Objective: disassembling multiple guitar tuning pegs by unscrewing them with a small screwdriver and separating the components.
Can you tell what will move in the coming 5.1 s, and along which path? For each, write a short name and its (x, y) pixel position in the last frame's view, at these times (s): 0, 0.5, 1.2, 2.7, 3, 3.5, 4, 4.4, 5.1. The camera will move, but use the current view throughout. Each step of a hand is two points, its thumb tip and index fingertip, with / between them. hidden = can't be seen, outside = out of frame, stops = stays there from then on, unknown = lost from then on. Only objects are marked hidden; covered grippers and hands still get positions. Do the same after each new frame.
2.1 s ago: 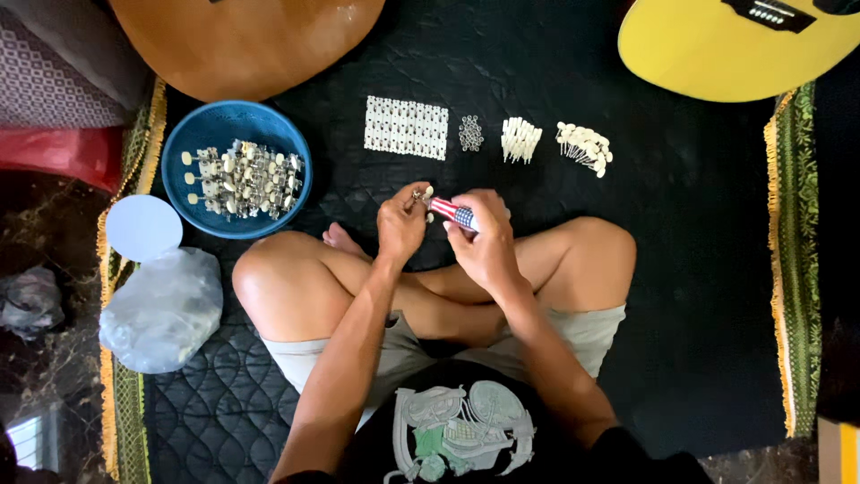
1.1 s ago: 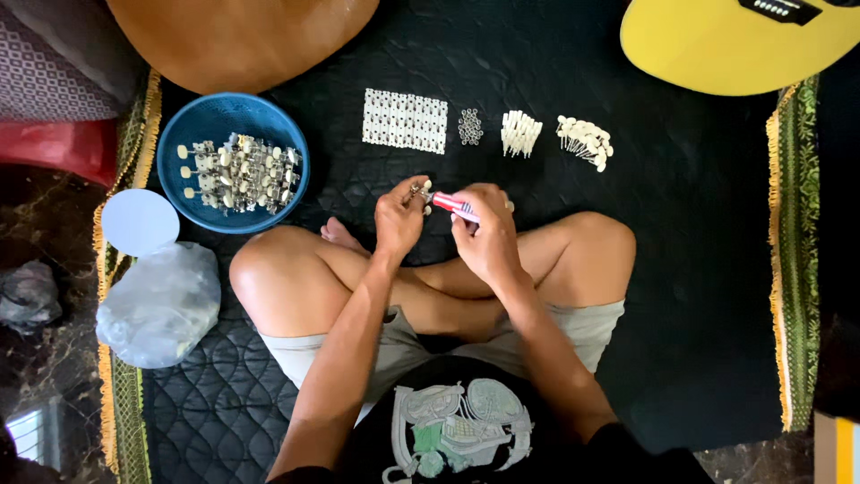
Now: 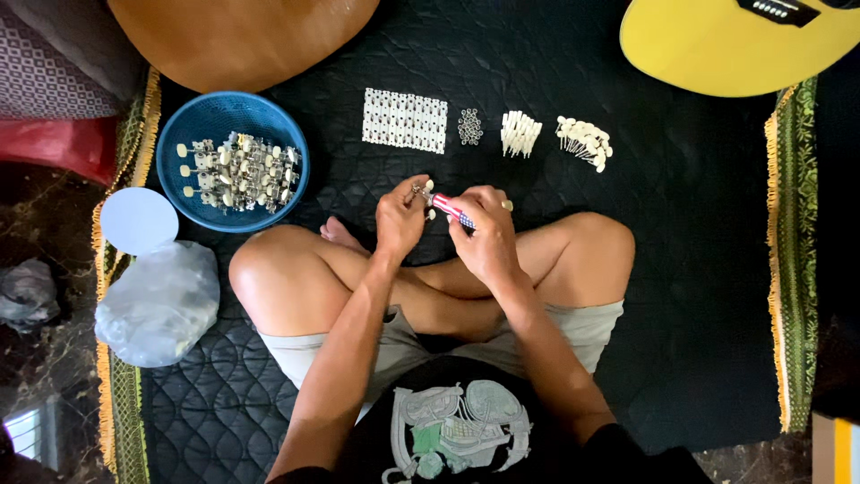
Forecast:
American flag screwdriver: (449, 207) (446, 207) (453, 208) (455, 205) (457, 206) (456, 206) (455, 207) (456, 208) (486, 211)
left hand: (420, 197)/(427, 177) (418, 194)/(424, 172) (428, 198)/(433, 183) (432, 196)/(435, 181) (430, 199)/(434, 182) (430, 197)/(433, 184) (430, 201)/(434, 182) (421, 195)/(432, 185) (407, 180)/(421, 179)
right hand: (450, 216)/(447, 204) (447, 218)/(445, 203) (454, 218)/(455, 204) (456, 214)/(459, 201) (458, 214)/(461, 201) (458, 215)/(460, 202) (457, 215)/(459, 202) (459, 215)/(460, 200) (482, 220)/(489, 209)

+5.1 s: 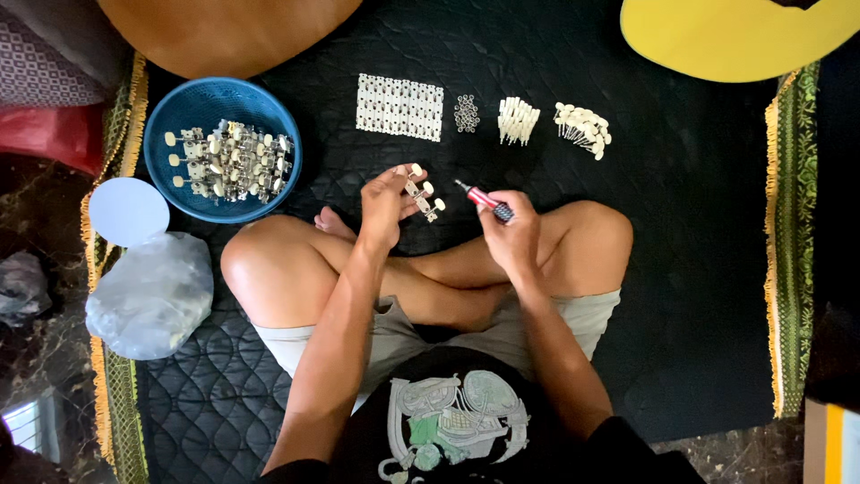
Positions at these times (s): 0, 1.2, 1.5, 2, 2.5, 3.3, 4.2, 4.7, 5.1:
American flag screwdriver: (484, 200) (456, 226) (450, 231) stops
metal three-peg tuner plate: (419, 198) (423, 214) (421, 209) (426, 209) (433, 213) (424, 207) (432, 204) (436, 208) (437, 213)
tuning key with cream knob: (415, 169) (424, 184) (426, 188) (432, 183) (442, 191) (429, 183) (441, 181) (444, 185) (449, 190)
left hand: (403, 169)/(417, 168) (409, 169)/(422, 189) (410, 169)/(428, 183) (419, 177)/(431, 181) (433, 182)/(442, 183) (417, 180)/(428, 181) (438, 193)/(441, 179) (445, 198)/(445, 189) (444, 200)/(443, 194)
right hand: (479, 209)/(486, 199) (422, 186)/(420, 183) (471, 141)/(469, 138) (467, 139)/(469, 139) (434, 184)/(427, 183) (498, 159)/(502, 152) (442, 181)/(436, 176) (448, 190)/(442, 177) (448, 189)/(443, 186)

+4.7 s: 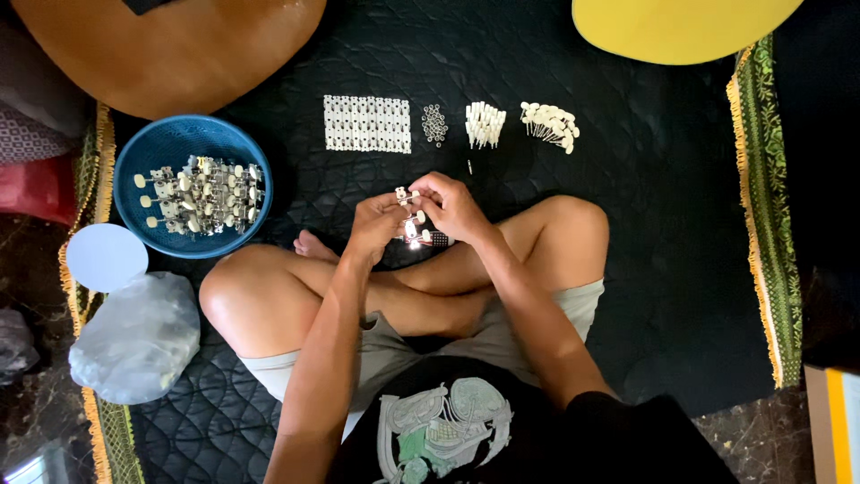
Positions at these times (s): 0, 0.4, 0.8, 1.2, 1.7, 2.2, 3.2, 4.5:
American flag screwdriver: (433, 238) (433, 238) (433, 238) (433, 238) (433, 238) (433, 238) (433, 238) (413, 212)
metal three-peg tuner plate: (408, 218) (411, 222) (404, 219) (402, 219) (401, 218) (405, 217) (413, 189) (380, 187)
tuning key with cream knob: (414, 195) (418, 200) (533, 123) (546, 138) (548, 129) (549, 127) hidden hidden
left hand: (416, 207)/(416, 198) (416, 209)/(415, 203) (405, 210)/(411, 198) (406, 209)/(408, 198) (405, 208)/(408, 198) (407, 208)/(410, 199) (419, 205)/(414, 184) (391, 200)/(388, 175)
right hand: (419, 199)/(410, 187) (418, 198)/(411, 196) (534, 126)/(525, 118) (548, 133)/(543, 128) (548, 128)/(543, 122) (552, 123)/(545, 120) (424, 196)/(421, 189) (411, 220)/(418, 208)

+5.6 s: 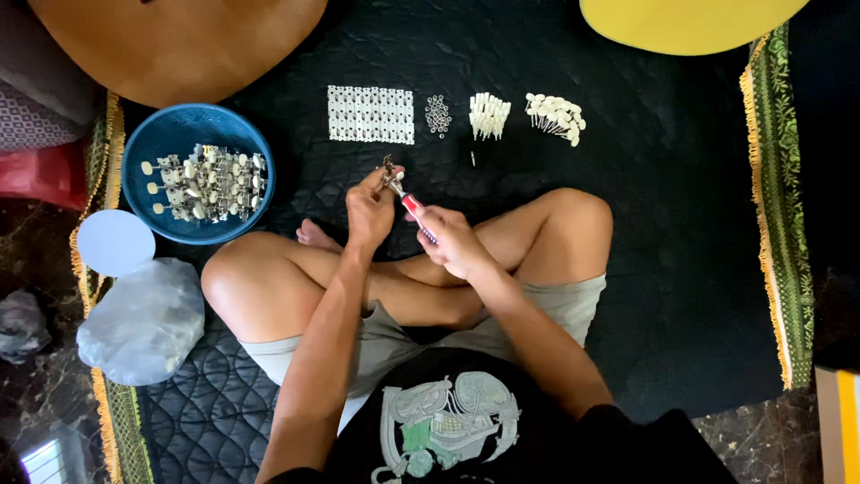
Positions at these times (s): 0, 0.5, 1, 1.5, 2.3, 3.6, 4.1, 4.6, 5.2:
American flag screwdriver: (415, 211) (414, 201) (420, 198) (417, 191) stops
left hand: (390, 185)/(398, 162) (386, 192)/(393, 170) (395, 187)/(397, 168) (397, 189)/(397, 170) (396, 191)/(400, 175) (395, 190)/(399, 174) (396, 193)/(400, 176) (398, 195)/(404, 180) (392, 193)/(397, 176)
right hand: (422, 205)/(412, 220) (419, 203)/(415, 190) (420, 206)/(420, 189) (416, 202)/(413, 183) (418, 205)/(412, 180) (416, 201)/(416, 180) (403, 201)/(412, 180) (400, 206)/(405, 182) (410, 197)/(415, 180)

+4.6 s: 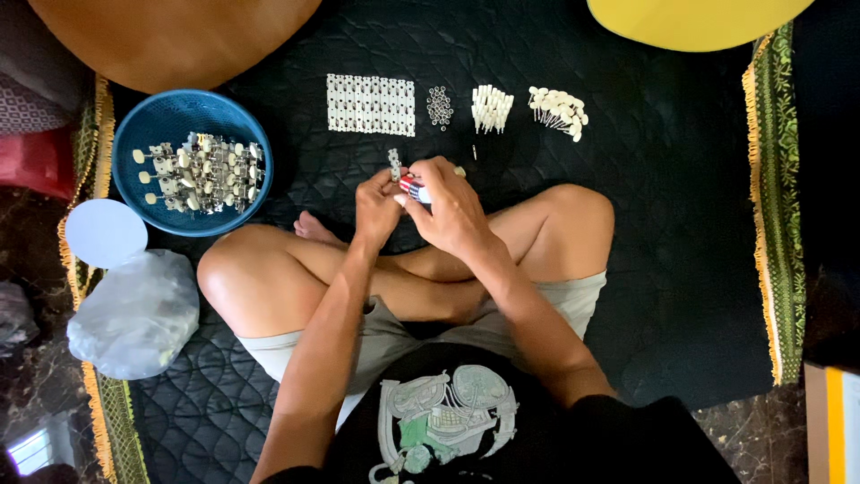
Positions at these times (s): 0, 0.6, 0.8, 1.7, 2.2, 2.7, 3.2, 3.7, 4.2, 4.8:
right hand: (403, 201)/(409, 177) (414, 192)/(419, 174) (415, 195)/(413, 180) (413, 190)/(413, 172) (416, 189)/(414, 173) (419, 196)/(416, 177) (421, 175)/(437, 175) (412, 194)/(411, 173) (416, 195)/(419, 171) (410, 183)/(421, 166)

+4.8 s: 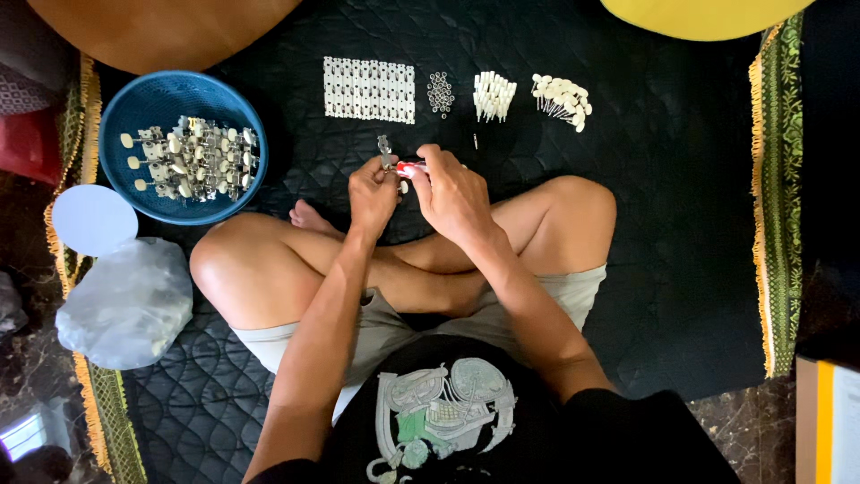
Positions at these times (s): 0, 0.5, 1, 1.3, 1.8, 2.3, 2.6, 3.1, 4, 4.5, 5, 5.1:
right hand: (411, 172)/(422, 154) (417, 191)/(411, 172) (419, 174)/(420, 153) (413, 187)/(406, 167) (412, 174)/(409, 162) (413, 179)/(408, 165) (409, 176)/(408, 166) (411, 177)/(408, 170) (413, 178)/(414, 176) (414, 179)/(414, 177) (416, 170)/(414, 165) (414, 175)/(414, 163)

